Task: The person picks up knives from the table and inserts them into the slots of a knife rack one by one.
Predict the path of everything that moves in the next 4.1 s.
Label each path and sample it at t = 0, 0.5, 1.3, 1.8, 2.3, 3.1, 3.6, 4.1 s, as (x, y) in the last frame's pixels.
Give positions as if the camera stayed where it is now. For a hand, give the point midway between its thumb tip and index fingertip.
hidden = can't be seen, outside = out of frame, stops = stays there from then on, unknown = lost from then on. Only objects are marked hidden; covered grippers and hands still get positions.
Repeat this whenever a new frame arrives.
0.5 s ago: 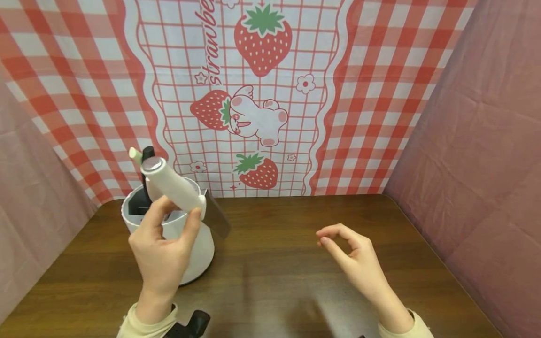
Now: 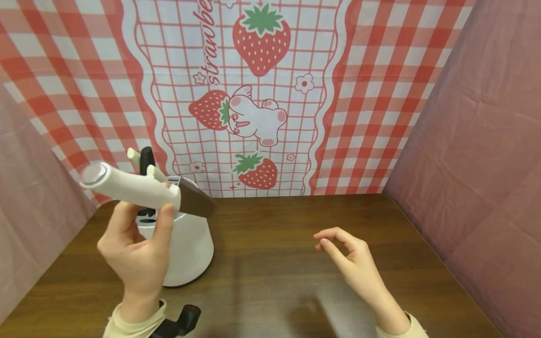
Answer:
white-handled kitchen knife: (157, 194) (131, 195) (131, 195) (135, 195) (150, 200) (158, 203) stops
left hand: (168, 193) (142, 192) (138, 191) (143, 194) (155, 199) (161, 206) (160, 206) (171, 211)

